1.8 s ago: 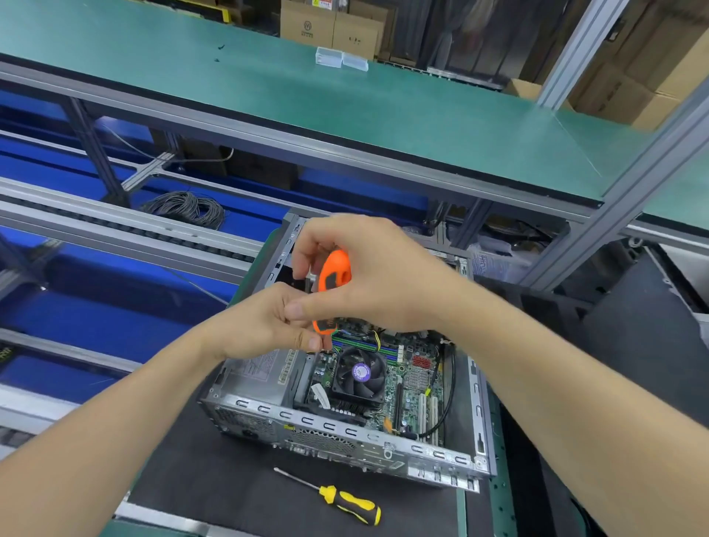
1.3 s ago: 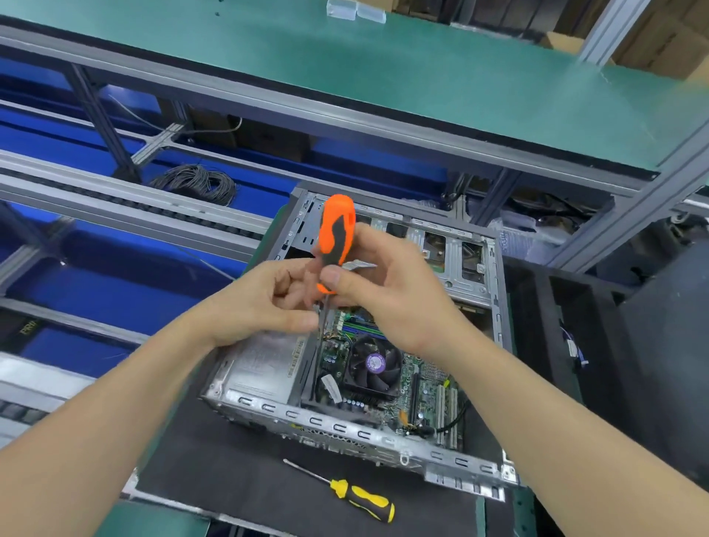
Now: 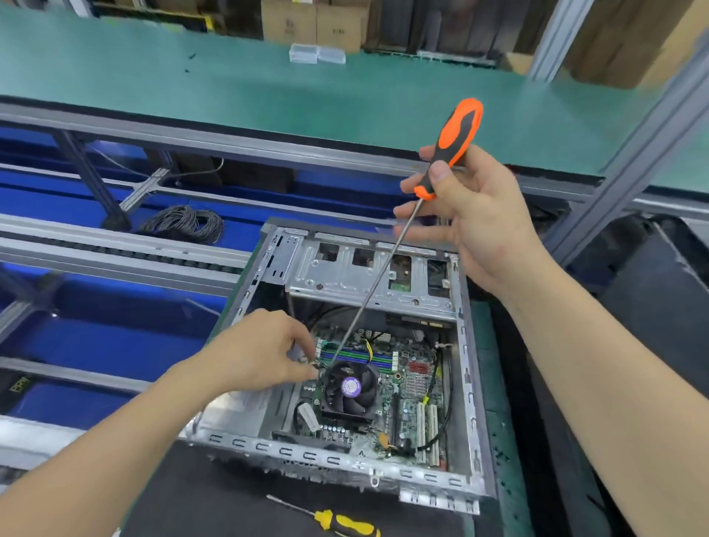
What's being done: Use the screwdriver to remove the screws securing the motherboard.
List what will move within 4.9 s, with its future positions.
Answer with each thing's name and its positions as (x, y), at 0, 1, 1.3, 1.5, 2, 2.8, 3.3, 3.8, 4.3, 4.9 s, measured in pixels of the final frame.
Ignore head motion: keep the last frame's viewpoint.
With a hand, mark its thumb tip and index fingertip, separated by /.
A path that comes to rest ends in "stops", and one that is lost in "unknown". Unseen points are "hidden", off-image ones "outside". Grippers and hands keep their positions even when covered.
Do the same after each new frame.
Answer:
long screwdriver with orange and black handle: (424, 192) (484, 214) (483, 248) (474, 268) (466, 282) (444, 284) (439, 284) (447, 291) (448, 283) (454, 288)
left hand: (322, 369)/(317, 357) (343, 329)/(339, 322) (394, 328)/(403, 338) (416, 340)/(425, 332) (424, 336)/(425, 340) (434, 330)/(439, 343) (435, 327)/(437, 341) (451, 292)/(454, 301) (481, 294)/(434, 288) (449, 310)/(461, 316)
right hand: (435, 170)/(422, 164) (496, 192)/(493, 184) (479, 238)/(497, 233) (469, 258)/(489, 258) (460, 271)/(481, 270) (440, 279)/(449, 274) (427, 251)/(457, 251) (461, 273)/(455, 283) (424, 227)/(476, 240) (465, 278)/(453, 283)

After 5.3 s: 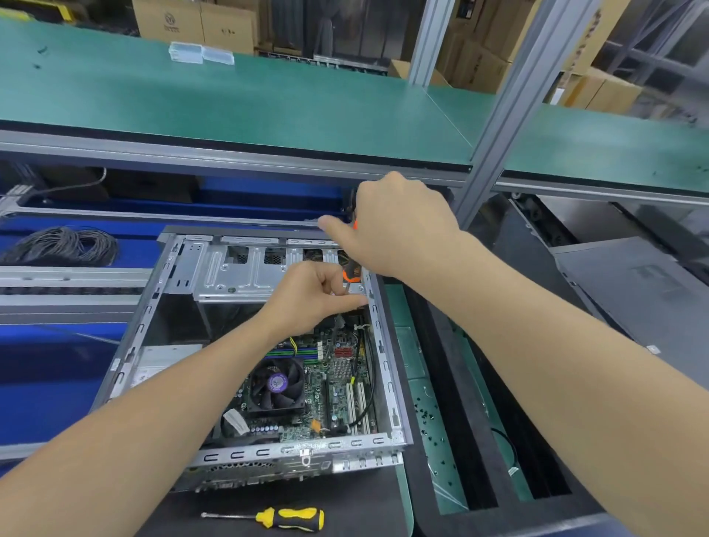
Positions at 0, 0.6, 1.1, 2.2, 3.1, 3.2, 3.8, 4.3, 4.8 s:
long screwdriver with orange and black handle: (352, 271) (355, 270) (356, 275) (351, 273) (350, 247) (360, 238) (386, 222) (375, 259) (380, 266)
left hand: (365, 299)/(332, 302) (346, 292)/(364, 295) (370, 304)/(343, 300) (357, 303)/(351, 301) (311, 345)/(315, 344) (311, 353)/(316, 348) (334, 352)/(325, 349) (303, 340)/(302, 338) (359, 334)/(367, 334)
right hand: (322, 214)/(374, 218) (367, 256)/(351, 278) (328, 223)/(363, 219) (317, 220)/(356, 223) (342, 243)/(347, 246) (353, 235)/(355, 238) (381, 217)/(381, 221) (365, 250)/(374, 255) (373, 258)/(380, 265)

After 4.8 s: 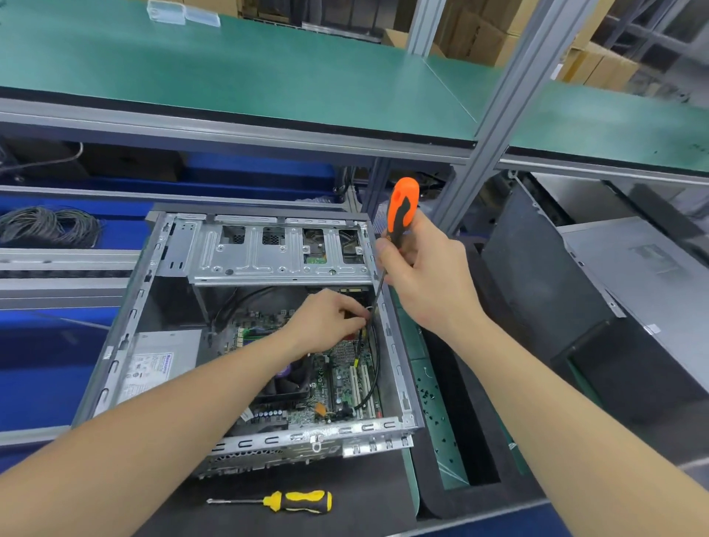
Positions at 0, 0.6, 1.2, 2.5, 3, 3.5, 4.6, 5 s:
left hand: (364, 317)/(372, 317) (372, 311)/(374, 314) (370, 310)/(372, 314) (379, 310)/(375, 304) (380, 270)/(387, 244) (411, 259)/(376, 263) (423, 259)/(403, 248) (402, 267)/(372, 272)
right hand: (384, 237)/(391, 245) (386, 241)/(394, 247) (383, 243)/(393, 249) (368, 194)/(409, 202) (399, 241)/(395, 243) (361, 201)/(402, 200) (374, 200)/(405, 204) (406, 238)/(392, 258)

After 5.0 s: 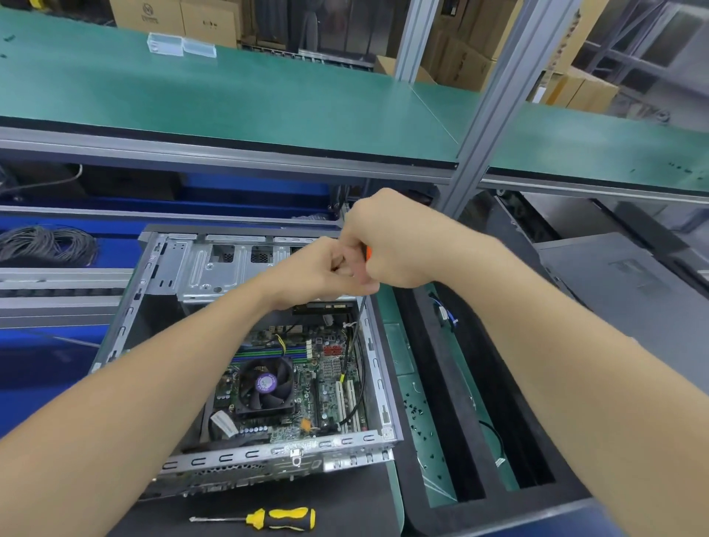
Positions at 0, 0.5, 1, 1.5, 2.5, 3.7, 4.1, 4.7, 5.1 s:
long screwdriver with orange and black handle: (369, 264) (367, 266) (369, 265) (366, 265) (366, 264) (357, 264) (375, 235) (392, 228) (394, 231)
left hand: (379, 284)/(349, 289) (389, 283)/(372, 272) (378, 286)/(334, 289) (385, 287)/(358, 278) (383, 288)/(347, 283) (336, 350)/(336, 353) (347, 363)/(344, 345) (341, 354)/(335, 357) (299, 341)/(298, 351)
right hand: (380, 256)/(366, 276) (343, 225)/(377, 225) (372, 266)/(356, 271) (354, 242)/(354, 237) (358, 259)/(354, 257) (341, 257)/(354, 267) (360, 228)/(372, 243) (377, 218)/(385, 234) (380, 222)/(384, 239)

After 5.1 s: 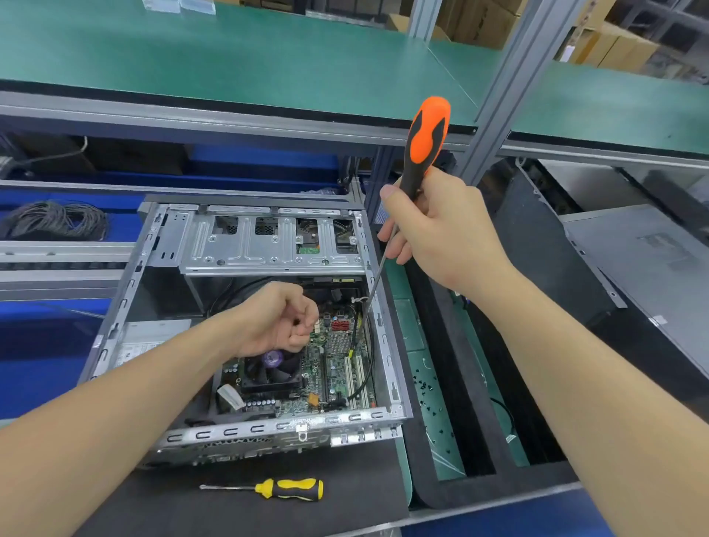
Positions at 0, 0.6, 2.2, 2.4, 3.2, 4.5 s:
long screwdriver with orange and black handle: (407, 197) (344, 236) (330, 297) (339, 299) (382, 324) (365, 334)
left hand: (306, 315)/(304, 325) (340, 316)/(344, 333) (326, 367)/(344, 367) (346, 374)/(353, 382) (361, 349)/(365, 334) (360, 351)/(344, 342)
right hand: (391, 186)/(395, 206) (327, 224)/(334, 242) (320, 313)/(317, 319) (320, 304)/(334, 311) (412, 286)/(388, 330) (344, 317)/(347, 298)

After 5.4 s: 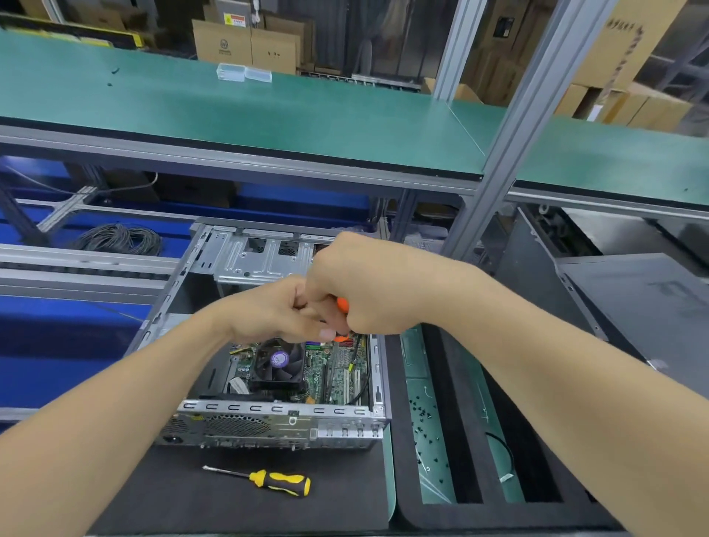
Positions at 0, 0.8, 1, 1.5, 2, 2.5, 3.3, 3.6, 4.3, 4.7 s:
long screwdriver with orange and black handle: (342, 318) (331, 308) (339, 313) (333, 307) (345, 318) (336, 306) (342, 326) (336, 308) (318, 296) (333, 254)
left hand: (337, 334)/(334, 331) (351, 337)/(333, 321) (345, 337)/(334, 336) (356, 341)/(345, 327) (339, 327)/(329, 325) (356, 338)/(342, 322) (338, 347)/(360, 332) (359, 342)/(356, 326) (329, 371)/(314, 363) (318, 369)/(326, 367)
right hand: (354, 301)/(349, 322) (309, 297)/(323, 298) (341, 311)/(330, 324) (282, 284)/(343, 282) (351, 301)/(340, 315) (291, 300)/(341, 288) unknown

